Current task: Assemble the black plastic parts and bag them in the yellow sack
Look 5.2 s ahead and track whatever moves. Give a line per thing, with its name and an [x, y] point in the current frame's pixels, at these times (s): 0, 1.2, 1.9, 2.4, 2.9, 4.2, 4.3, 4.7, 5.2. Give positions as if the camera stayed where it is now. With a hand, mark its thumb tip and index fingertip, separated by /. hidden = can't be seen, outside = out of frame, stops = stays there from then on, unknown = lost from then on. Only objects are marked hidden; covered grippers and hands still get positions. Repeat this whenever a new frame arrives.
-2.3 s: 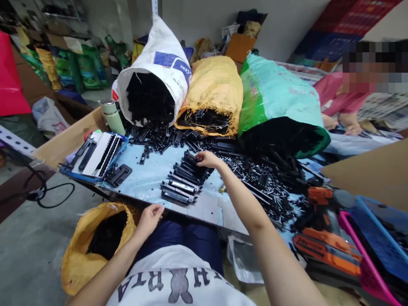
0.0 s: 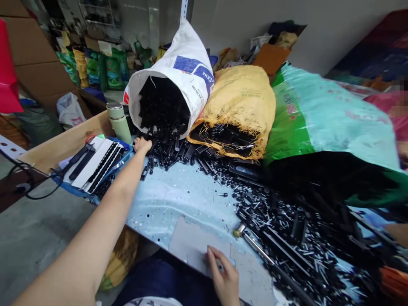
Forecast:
white woven sack with blue label: [171, 87] [171, 87] [176, 82] [172, 88] [175, 87] [186, 87] [184, 89] [181, 95] [181, 95]
heap of loose black plastic links: [164, 151] [172, 170] [170, 165] [169, 172] stops
left hand: [149, 142]/[143, 140] [184, 154]/[180, 152] [168, 99]/[167, 99] unknown
right hand: [209, 257]/[205, 251] [202, 264]/[203, 255] [179, 150]/[178, 145] [170, 127]/[175, 122] unknown

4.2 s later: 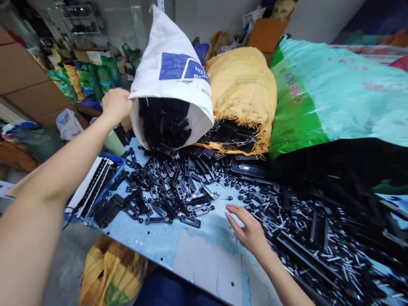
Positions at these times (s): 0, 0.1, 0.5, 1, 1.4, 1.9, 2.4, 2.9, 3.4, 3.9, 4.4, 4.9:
white woven sack with blue label: [171, 87] [169, 89] [167, 95] stops
long black plastic bar: hidden hidden hidden hidden hidden hidden [246, 254] [241, 301] [238, 282] outside [234, 305] [231, 297]
slotted black plastic link: hidden hidden hidden hidden [184, 227] [186, 240] [197, 210] [188, 229] [205, 246] [220, 257] [221, 260] [219, 252]
left hand: [136, 97]/[127, 102] [136, 116]/[124, 113] [172, 222]/[169, 202] [160, 149]/[151, 139] [164, 155]/[161, 153] [203, 261]/[194, 256] [200, 227]/[198, 230] [189, 247]/[189, 247] [211, 273]/[214, 258] [226, 298]/[231, 276] [223, 295]/[230, 273] [221, 285]/[225, 265]
right hand: [229, 218]/[225, 210] [218, 213]/[214, 205] [201, 223]/[206, 206] [193, 232]/[194, 214] [233, 189]/[232, 180] [235, 175]/[235, 169] [250, 224]/[238, 216] outside/[253, 289] [234, 289]/[231, 263] [242, 301]/[229, 263] [240, 305]/[235, 265] [234, 298]/[228, 258]

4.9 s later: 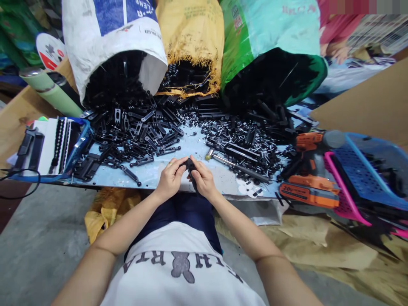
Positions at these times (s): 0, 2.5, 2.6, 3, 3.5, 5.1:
long black plastic bar: [192, 173] hidden [361, 151] [192, 177] [202, 179] hidden
slotted black plastic link: [142, 160] [144, 162] [147, 164] [177, 181] [187, 188] hidden
left hand: [184, 167]/[188, 161] [145, 163]/[144, 162] [147, 165]/[147, 163] [183, 184]/[184, 179] [182, 189]/[179, 194] [149, 144]/[148, 140]

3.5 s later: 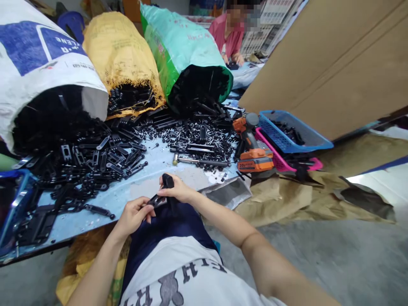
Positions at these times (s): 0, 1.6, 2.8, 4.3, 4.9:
long black plastic bar: [168, 187] hidden [156, 194] [153, 179] [177, 184]
slotted black plastic link: hidden [108, 173] [136, 195] [145, 191] [140, 199]
left hand: [153, 204]/[154, 209] [111, 171]/[110, 167] [135, 201]/[140, 192] [144, 186]/[151, 191] [132, 201]/[134, 206]

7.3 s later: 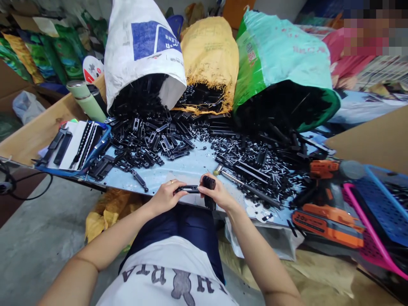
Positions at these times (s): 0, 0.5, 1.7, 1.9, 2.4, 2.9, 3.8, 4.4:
long black plastic bar: [209, 192] [198, 187] [198, 183] [194, 173] [198, 181] [193, 187] [204, 195] [197, 189]
slotted black plastic link: [188, 189] [181, 175] [194, 175] [190, 170] [195, 170] [182, 178] [181, 182] [176, 183]
left hand: [187, 192]/[188, 186] [182, 179]/[181, 167] [193, 181]/[196, 169] [189, 173]/[193, 161] [190, 171]/[195, 163] [189, 185]/[197, 183] [192, 186]/[196, 181] [198, 196]/[195, 183]
right hand: [198, 189]/[202, 183] [190, 179]/[193, 176] [198, 173]/[191, 163] [193, 179]/[195, 161] [194, 182]/[196, 164] [242, 148]/[243, 144] [208, 198]/[211, 194] [206, 194]/[208, 190]

